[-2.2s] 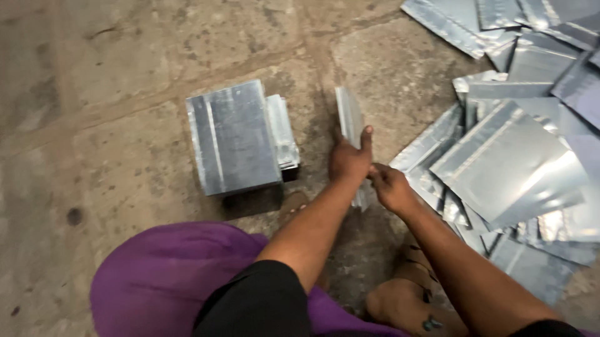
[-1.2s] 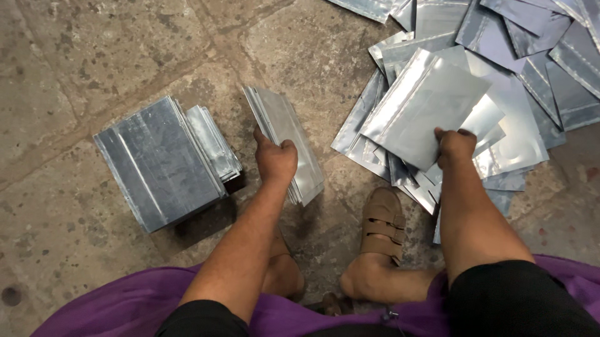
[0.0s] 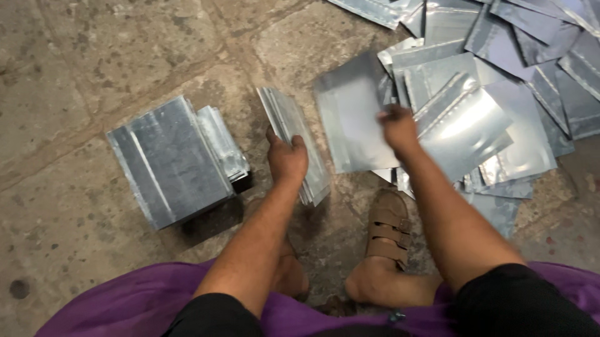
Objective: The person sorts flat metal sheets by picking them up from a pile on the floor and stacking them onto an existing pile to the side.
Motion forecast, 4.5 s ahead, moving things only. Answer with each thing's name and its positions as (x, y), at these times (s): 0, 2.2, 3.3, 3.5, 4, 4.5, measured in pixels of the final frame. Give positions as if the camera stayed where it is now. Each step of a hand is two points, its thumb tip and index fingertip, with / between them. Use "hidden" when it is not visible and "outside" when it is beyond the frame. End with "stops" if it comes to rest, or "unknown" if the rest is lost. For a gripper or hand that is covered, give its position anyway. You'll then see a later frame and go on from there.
bundle of metal sheets: (294, 142) (294, 129) (287, 136) (292, 139) (303, 138) (304, 135)
flat metal sheet: (459, 129) (453, 137) (325, 131) (295, 144) hidden hidden
left hand: (294, 139)/(269, 125) (301, 135)/(271, 121) (296, 127)/(272, 124) (298, 124)/(272, 124) (305, 140)/(278, 122) (314, 129)/(289, 115)
right hand: (379, 113)/(381, 106) (480, 162)/(500, 170) (361, 137)/(369, 133) (322, 154)/(326, 155) (341, 168)/(325, 180) (321, 151)/(310, 164)

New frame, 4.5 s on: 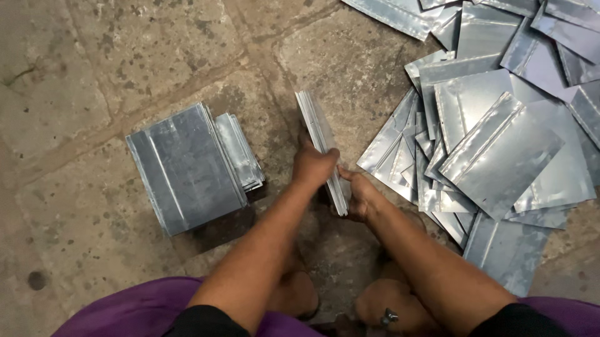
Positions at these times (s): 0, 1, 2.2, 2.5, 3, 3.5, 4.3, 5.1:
bundle of metal sheets: (322, 150) (325, 163) (320, 106) (260, 161) (187, 168) (185, 162) (186, 163) (176, 173)
left hand: (333, 146)/(307, 128) (319, 107)/(308, 106) (257, 74)/(241, 90) (173, 122)/(168, 132) (135, 153)/(153, 181) (146, 153)/(150, 175) (138, 152)/(130, 170) (295, 135)/(255, 106)
right hand: (338, 167)/(326, 179) (343, 185)/(325, 194) (378, 80)/(382, 77) (333, 108)/(343, 100) (221, 128)/(234, 132) (209, 127)/(223, 132) (224, 122)/(244, 102) (510, 208)/(538, 171)

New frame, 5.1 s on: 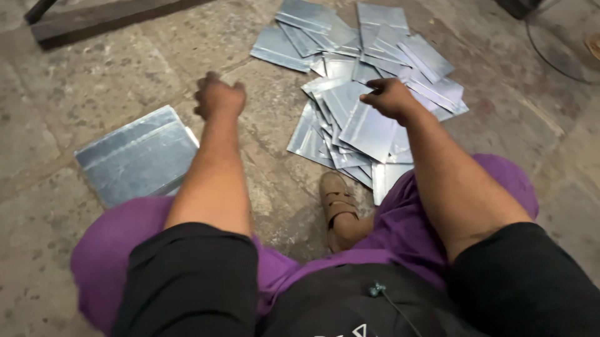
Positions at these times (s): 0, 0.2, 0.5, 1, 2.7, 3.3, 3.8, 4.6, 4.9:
bundle of metal sheets: (369, 128) (369, 128) (369, 128) (365, 130) (262, 146) (259, 142) (251, 132) (255, 142) (256, 143)
flat metal sheet: hidden hidden hidden (350, 103) (347, 115) (338, 108) (292, 124) hidden hidden
few flat metal sheets: hidden hidden hidden hidden (391, 126) (391, 126) (391, 126) (386, 129) (375, 133)
left hand: (241, 85)/(212, 74) (293, 88)/(270, 76) (296, 112)/(278, 98) (280, 147)/(266, 141) (264, 130)/(262, 122) (264, 125)/(255, 112) (269, 113)/(254, 115) (265, 128)/(258, 118) (266, 128)/(256, 118)
right hand: (360, 100)/(367, 86) (400, 116)/(410, 104) (395, 119)/(407, 107) (387, 117)/(392, 128) (367, 116)/(376, 114) (356, 122)/(361, 122) (312, 142)/(309, 131) (401, 131)/(419, 128) (393, 142)/(411, 139)

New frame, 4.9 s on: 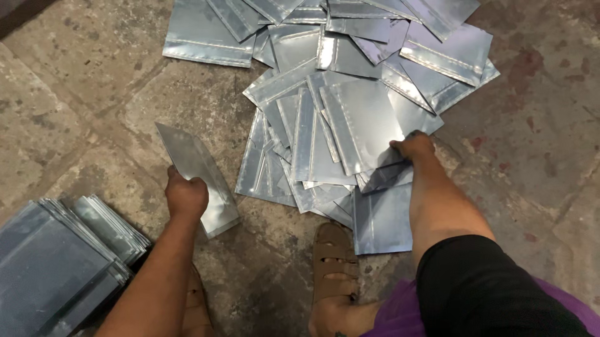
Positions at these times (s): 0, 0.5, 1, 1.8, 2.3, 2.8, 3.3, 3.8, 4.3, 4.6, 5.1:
bundle of metal sheets: (199, 180) (197, 181) (202, 173) (209, 171) (199, 180) (202, 175) (192, 176) (198, 175) stops
few flat metal sheets: (364, 126) (378, 136) (382, 138) (324, 171) (217, 164) hidden hidden hidden hidden hidden hidden
few flat metal sheets: hidden hidden hidden hidden (383, 130) (383, 130) (393, 122) (385, 125) (367, 166) (379, 166) (349, 194)
left hand: (191, 180)/(175, 164) (190, 181)/(175, 167) (202, 176)/(182, 161) (212, 165)/(189, 156) (191, 156)/(184, 158) (201, 175)/(197, 159) (192, 180)/(184, 170) (204, 179)/(189, 167) (208, 173)/(196, 163) (203, 173)/(192, 164) (202, 175)/(188, 165)
right hand: (388, 141)/(415, 130) (408, 151)/(421, 146) (399, 166)/(405, 174) (334, 201)/(337, 188) (244, 194)/(247, 184) (246, 178)/(250, 180) (407, 144)/(416, 153) (403, 135)/(404, 147) (385, 202)/(385, 202) (406, 201)/(402, 196) (384, 229)/(391, 235)

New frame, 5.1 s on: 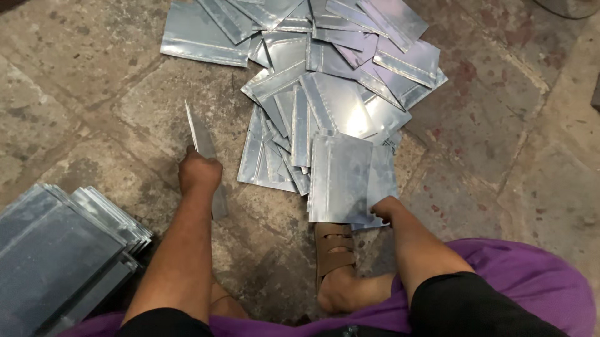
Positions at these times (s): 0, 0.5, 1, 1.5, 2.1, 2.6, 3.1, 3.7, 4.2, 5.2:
bundle of metal sheets: (204, 157) (206, 157) (204, 156) (197, 157) (202, 168) stops
few flat metal sheets: (341, 178) (340, 179) (300, 137) (201, 153) hidden hidden hidden hidden hidden hidden
flat metal sheet: (382, 184) (382, 184) (382, 184) (382, 184) (371, 187) (399, 162) (261, 132) hidden hidden hidden
few flat metal sheets: (339, 105) (339, 105) (339, 105) (339, 105) (339, 105) (339, 105) (339, 105) (334, 107) (332, 108) (317, 127)
left hand: (211, 160)/(195, 152) (213, 160)/(198, 153) (206, 147)/(200, 153) (212, 150)/(199, 153) (197, 163)/(194, 163) (199, 166)/(189, 152) (198, 150)/(193, 156) (195, 167)/(190, 156) (199, 166)/(192, 154) (201, 164)/(190, 152)
right hand: (370, 210)/(376, 215) (357, 183)/(362, 195) (322, 142)/(323, 139) (215, 168)/(211, 165) (379, 186)/(385, 194) (418, 155)/(429, 148) (281, 137)/(285, 128) (348, 116)/(365, 110) (350, 125)/(364, 129) (335, 155)/(357, 156)

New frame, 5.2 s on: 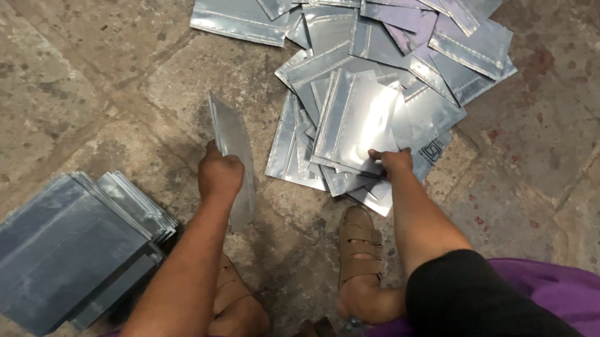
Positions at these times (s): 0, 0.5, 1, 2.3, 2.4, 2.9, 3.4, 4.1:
few flat metal sheets: (356, 122) (361, 120) (360, 114) (336, 142) (338, 141) (271, 153) hidden hidden
flat metal sheet: hidden hidden hidden (294, 124) (294, 124) (294, 124) (352, 120) (325, 110)
left hand: (228, 156)/(218, 142) (230, 156)/(219, 141) (240, 155)/(229, 143) (234, 154)/(221, 141) (236, 153)/(224, 141) (238, 137)/(227, 141) (228, 156)/(217, 140) (231, 140)/(221, 142)
right hand: (371, 151)/(395, 154) (373, 153)/(394, 140) (319, 140)/(349, 121) (346, 165)/(384, 152) (347, 166)/(365, 155) (289, 168)/(292, 164) (353, 132)/(362, 125) (348, 133)/(346, 130)

